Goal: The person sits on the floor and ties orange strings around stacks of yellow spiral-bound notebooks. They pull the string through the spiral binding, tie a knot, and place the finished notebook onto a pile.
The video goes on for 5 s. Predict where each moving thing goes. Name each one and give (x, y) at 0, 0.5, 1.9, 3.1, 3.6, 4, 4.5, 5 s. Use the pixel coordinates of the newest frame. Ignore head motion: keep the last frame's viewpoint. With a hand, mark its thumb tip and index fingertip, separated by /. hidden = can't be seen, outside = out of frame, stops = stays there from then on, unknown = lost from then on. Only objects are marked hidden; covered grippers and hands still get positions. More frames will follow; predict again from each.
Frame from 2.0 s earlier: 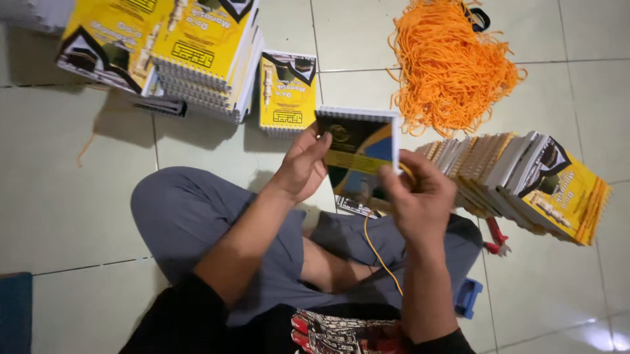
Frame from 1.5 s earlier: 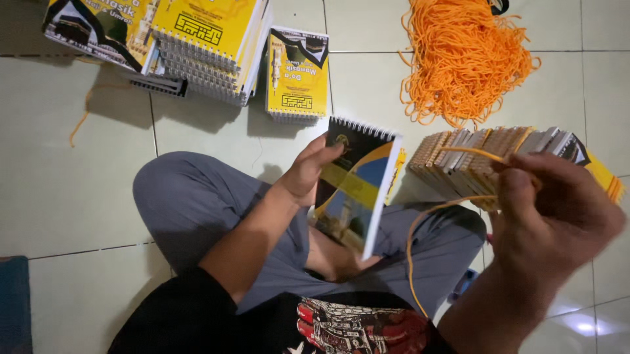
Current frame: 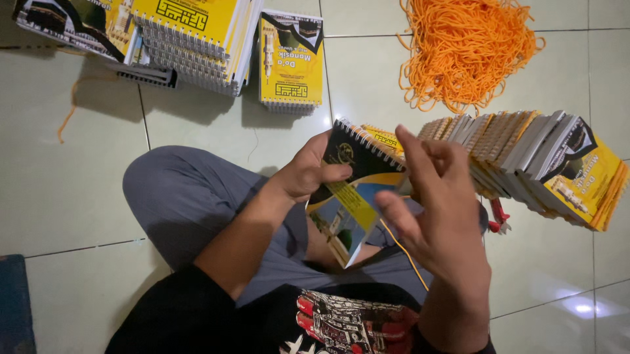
yellow spiral notebook: (352, 192) (357, 187) (386, 91) stops
orange string: (396, 241) (413, 262) (370, 163) (386, 171) (387, 172) (395, 173) (392, 173) (367, 171)
left hand: (350, 169)/(361, 140) (364, 180)/(368, 148) (365, 171)/(386, 160) (375, 185)/(388, 169) (395, 179)/(395, 176) (401, 177)/(403, 187) (394, 178)/(399, 187) (383, 209)/(375, 212)
right hand: (380, 196)/(402, 133) (348, 215)/(382, 147) (384, 193)/(379, 193) (407, 180)/(410, 168) (394, 186)/(402, 181) (399, 188)/(405, 186) (394, 192)/(397, 189) (387, 212)/(385, 200)

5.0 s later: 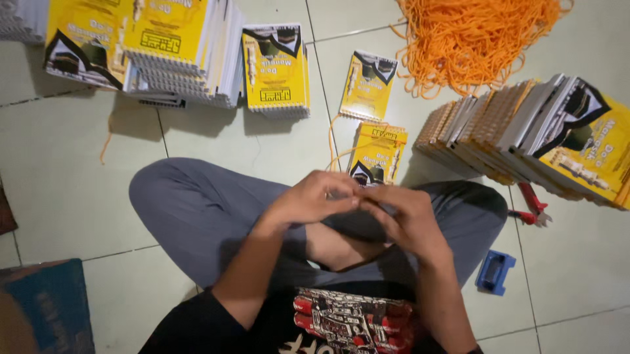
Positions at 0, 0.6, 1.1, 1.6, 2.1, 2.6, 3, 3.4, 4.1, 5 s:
orange string: (340, 167) (363, 180) (352, 167) (351, 185) (360, 184) (355, 188) (354, 182) (358, 184) (360, 174) (392, 181)
left hand: (361, 204)/(355, 208) (345, 187)/(353, 186) (357, 185)/(368, 178) (364, 195)/(363, 186) (358, 187)/(368, 185) (353, 184)/(357, 188) (355, 182)/(357, 183) (357, 185)/(365, 185) (362, 189)/(364, 192) (379, 174)/(381, 165)
right hand: (361, 206)/(357, 194) (386, 179)/(387, 176) (363, 183)/(359, 181) (363, 186)/(362, 185) (362, 196)/(375, 175) (356, 193)/(357, 190) (357, 190)/(359, 187) (370, 190)/(368, 191) (387, 186)/(383, 191) (393, 195)/(394, 193)

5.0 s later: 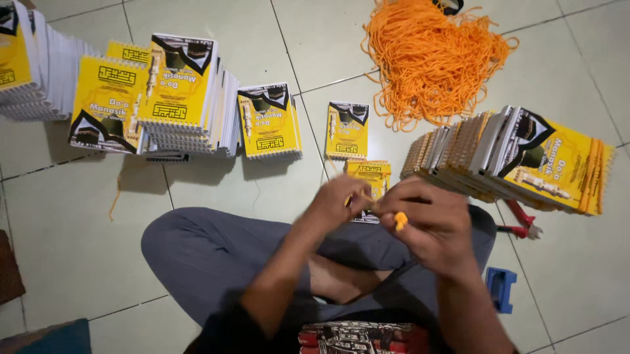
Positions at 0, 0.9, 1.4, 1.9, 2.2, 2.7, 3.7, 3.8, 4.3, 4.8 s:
yellow spiral notebook: (348, 130) (340, 195) (184, 116) (326, 272) (247, 162) (406, 227) (422, 285) stops
orange string: (379, 206) hidden hidden (431, 200) (333, 195) (434, 202) (439, 236) (436, 237) (432, 250) (435, 247)
left hand: (368, 201)/(370, 193) (328, 167)/(332, 166) (144, 61)/(157, 86) (366, 304)/(348, 288) (229, 161)/(210, 140) (420, 207)/(416, 202) (420, 256)/(421, 248) (419, 258)/(422, 245) (421, 249)/(424, 240) (419, 251)/(423, 245)

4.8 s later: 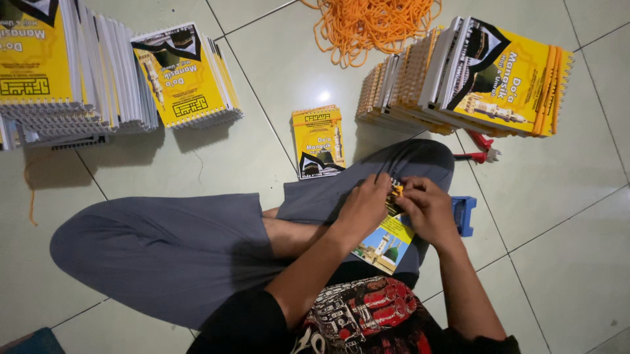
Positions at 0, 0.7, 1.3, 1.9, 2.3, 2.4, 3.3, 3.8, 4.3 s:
yellow spiral notebook: (388, 232) (385, 231) (379, 234) (378, 235) (377, 233) (377, 234) (328, 130) (324, 139) (324, 126)
orange string: (398, 190) (388, 193) (385, 197) (385, 188) (376, 191) (376, 190) (317, 107) (319, 109) (322, 92)
left hand: (382, 196)/(386, 190) (377, 198)/(383, 192) (380, 193)/(372, 175) (378, 191)/(379, 190) (372, 192)/(370, 179) (371, 192)/(366, 176) (315, 139)/(289, 127) (313, 133)/(286, 112) (319, 120)/(291, 97)
right hand: (396, 201)/(398, 199) (393, 204)/(393, 193) (392, 200)/(389, 195) (390, 191)/(390, 189) (383, 195)/(385, 199) (381, 195)/(384, 199) (316, 160)/(318, 151) (323, 142)/(341, 124) (331, 135)/(347, 119)

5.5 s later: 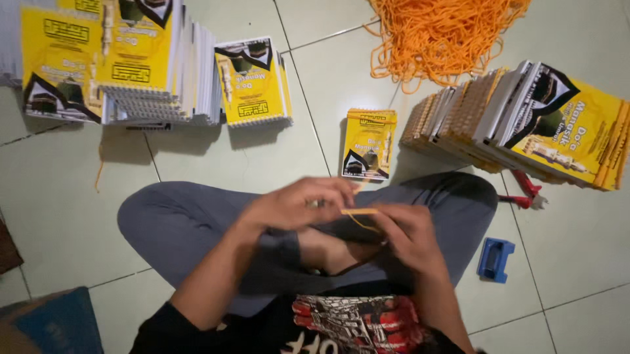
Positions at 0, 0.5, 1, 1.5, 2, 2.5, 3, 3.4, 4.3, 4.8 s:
yellow spiral notebook: (250, 81) (250, 81) (250, 81) (250, 81) (247, 79) (299, 196) (300, 202) (299, 211) (298, 218) (301, 220)
orange string: (359, 211) (387, 248) (361, 249) (329, 199) (385, 208) (446, 313) (329, 169) (339, 188) (297, 188) (308, 220)
left hand: (343, 212)/(337, 215) (280, 230)/(263, 238) (311, 238)/(302, 240) (307, 188)/(307, 176) (257, 114)/(260, 95) (282, 182)/(277, 143) (273, 170)/(288, 153) (276, 182)/(294, 163) (274, 185)/(298, 174) (278, 190)/(298, 177)
right hand: (380, 213)/(370, 208) (578, 325)/(586, 317) (465, 251)/(480, 227) (344, 207)/(343, 204) (388, 188)/(388, 184) (333, 196)/(337, 166) (338, 173)/(329, 148) (357, 180)/(361, 174) (316, 184)/(319, 178) (319, 224)/(329, 229)

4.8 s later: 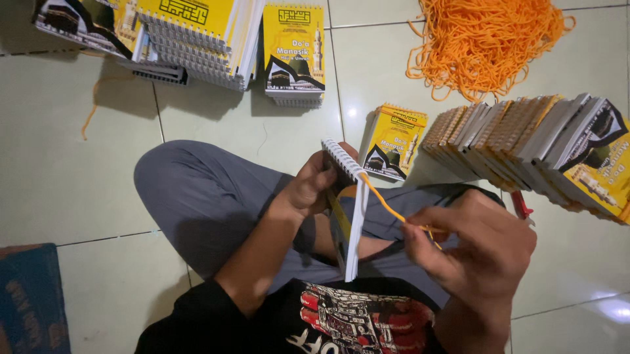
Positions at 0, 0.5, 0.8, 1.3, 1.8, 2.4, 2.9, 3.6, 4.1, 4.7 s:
yellow spiral notebook: (346, 206) (355, 209) (356, 201) (360, 195) (371, 179) (354, 93) (352, 105) stops
orange string: (392, 210) (378, 192) (367, 167) (364, 161) (373, 169) (326, 147) (381, 190) (424, 232) (404, 183) (389, 173)
left hand: (336, 173)/(352, 162) (344, 182)/(359, 167) (349, 176)/(358, 159) (367, 183)/(366, 163) (359, 156)/(378, 151) (266, 157)/(289, 185) (357, 197)/(373, 190) (336, 183)/(344, 185) (375, 188)/(388, 199) (392, 186)/(392, 185)
right hand: (406, 216)/(414, 223) (391, 199)/(395, 203) (387, 189)/(391, 169) (349, 216)/(381, 156) (368, 181)/(375, 166) (367, 151)/(383, 109) (386, 214)/(388, 218) (571, 307)/(554, 300) (430, 187)/(429, 184) (398, 193)/(400, 185)

